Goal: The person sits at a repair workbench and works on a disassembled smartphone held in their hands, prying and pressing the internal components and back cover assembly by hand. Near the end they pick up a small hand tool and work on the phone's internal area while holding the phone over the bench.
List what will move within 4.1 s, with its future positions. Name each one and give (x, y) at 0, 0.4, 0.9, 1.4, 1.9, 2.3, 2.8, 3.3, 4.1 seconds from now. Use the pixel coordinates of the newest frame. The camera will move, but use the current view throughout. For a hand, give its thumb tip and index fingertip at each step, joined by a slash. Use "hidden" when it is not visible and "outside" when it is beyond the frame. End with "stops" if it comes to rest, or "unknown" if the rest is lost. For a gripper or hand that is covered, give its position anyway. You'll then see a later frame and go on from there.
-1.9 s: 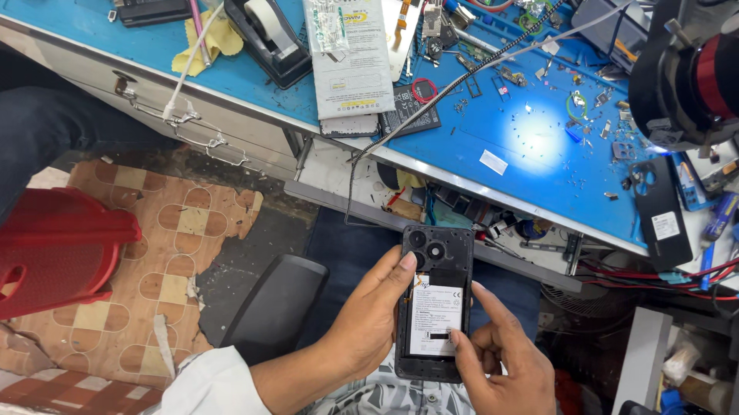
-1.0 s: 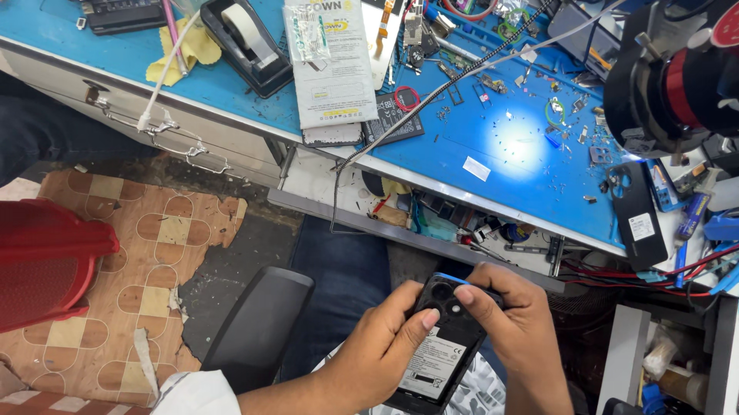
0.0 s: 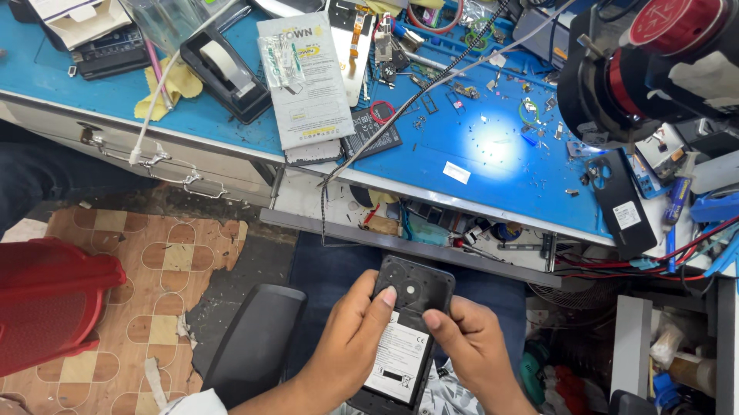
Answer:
black smartphone with exposed battery: (400, 335) (384, 318) (361, 302) (355, 289) (372, 292) (380, 285) (401, 263) (400, 259) (408, 350)
left hand: (391, 294)/(403, 302) (369, 272)/(386, 277) (346, 255)/(370, 248) (329, 243)/(354, 241) (342, 253)/(366, 254) (345, 254)/(365, 253) (364, 265)/(377, 251) (372, 273)/(384, 262) (421, 331)/(416, 325)
right hand: (433, 315)/(421, 319) (412, 326)/(399, 329) (387, 355)/(387, 368) (371, 369)/(381, 390) (348, 384)/(351, 358) (365, 362)/(369, 370) (429, 318)/(414, 339) (435, 303)/(417, 318) (423, 343)/(437, 347)

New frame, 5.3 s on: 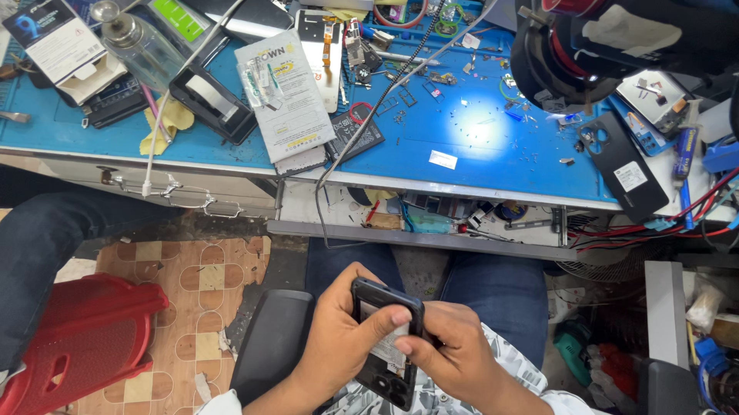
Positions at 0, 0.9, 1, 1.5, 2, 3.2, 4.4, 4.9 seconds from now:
black smartphone with exposed battery: (386, 344) (366, 320) (359, 317) (349, 304) (348, 297) (426, 326) (418, 388) (393, 352)
left hand: (400, 307)/(383, 299) (356, 259)/(355, 262) (346, 255)/(350, 258) (327, 241)/(341, 244) (317, 234)/(331, 237) (371, 338)/(375, 319) (404, 377)/(415, 369) (366, 296)/(391, 322)
right hand: (396, 344)/(418, 345) (384, 346)/(405, 357) (382, 359)/(403, 366) (377, 364)/(408, 377) (368, 360)/(396, 366) (484, 351)/(467, 319) outside/(435, 391) (389, 384)/(422, 384)

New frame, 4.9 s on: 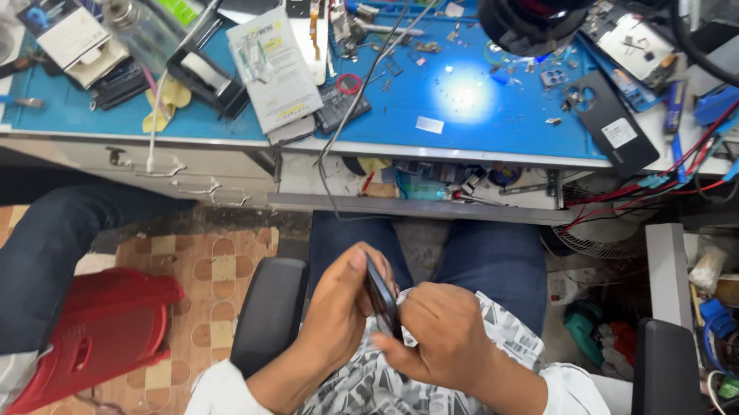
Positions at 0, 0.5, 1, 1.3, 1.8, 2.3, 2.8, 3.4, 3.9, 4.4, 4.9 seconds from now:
black smartphone with exposed battery: (382, 302) (381, 289) (371, 254) (368, 245) (367, 238) (363, 247) (382, 248) (424, 183) (425, 187) stops
small white label sticker: (430, 124) (430, 124) (430, 124) (430, 124) (429, 123) (499, 193) hidden hidden hidden hidden hidden
precision screwdriver with red cap: (477, 199) (477, 199) (477, 199) (477, 199) (477, 199) (477, 199) (474, 189) (477, 197) (520, 72) (498, 76) (500, 90)
left hand: (355, 250)/(381, 276) (376, 244)/(377, 233) (330, 221)/(369, 210) (327, 215)/(392, 219) (326, 212)/(381, 208) (318, 216)/(379, 216) (342, 214)/(404, 214) (398, 145)/(449, 161) (426, 157)/(443, 180) (436, 177)/(437, 183) (440, 182)/(428, 187)
right hand: (378, 331)/(410, 331) (396, 282)/(399, 287) (398, 282)/(381, 289) (430, 248)/(428, 265) (430, 134)/(440, 120) (504, 199)/(507, 189) (471, 195)/(479, 187) (503, 206)/(501, 195) (510, 101)/(550, 72) (489, 104)/(550, 60) (495, 127)/(560, 80)

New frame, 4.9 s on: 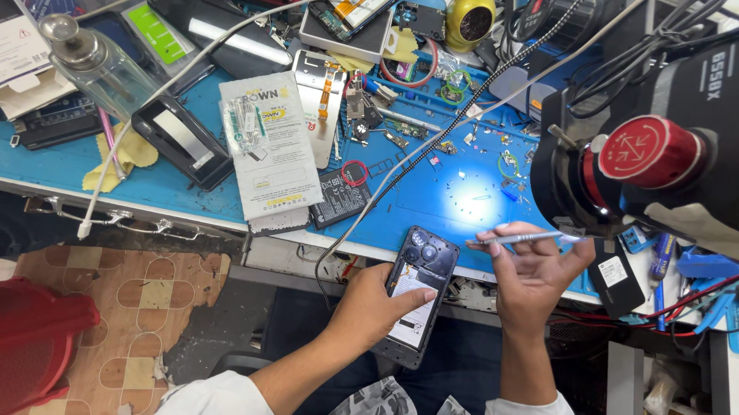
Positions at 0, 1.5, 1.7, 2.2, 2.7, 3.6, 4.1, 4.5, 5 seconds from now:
precision screwdriver with red cap: (522, 239) (498, 239) (499, 238) (486, 249) (500, 245) (496, 241) (499, 237) (484, 235) (492, 240)
left hand: (431, 293)/(415, 288) (435, 293)/(418, 286) (436, 295)/(419, 287) (436, 294)/(417, 290) (435, 294)/(418, 287) (435, 293)/(420, 290) (432, 298)/(425, 292) (429, 300)/(430, 289) (433, 298)/(432, 284)
right hand: (496, 244)/(572, 222) (479, 251)/(527, 213) (480, 247)/(530, 213) (471, 256)/(509, 230) (480, 252)/(530, 225) (474, 243)/(518, 220) (483, 239)/(528, 211) (473, 245)/(502, 213) (474, 244)/(512, 218)

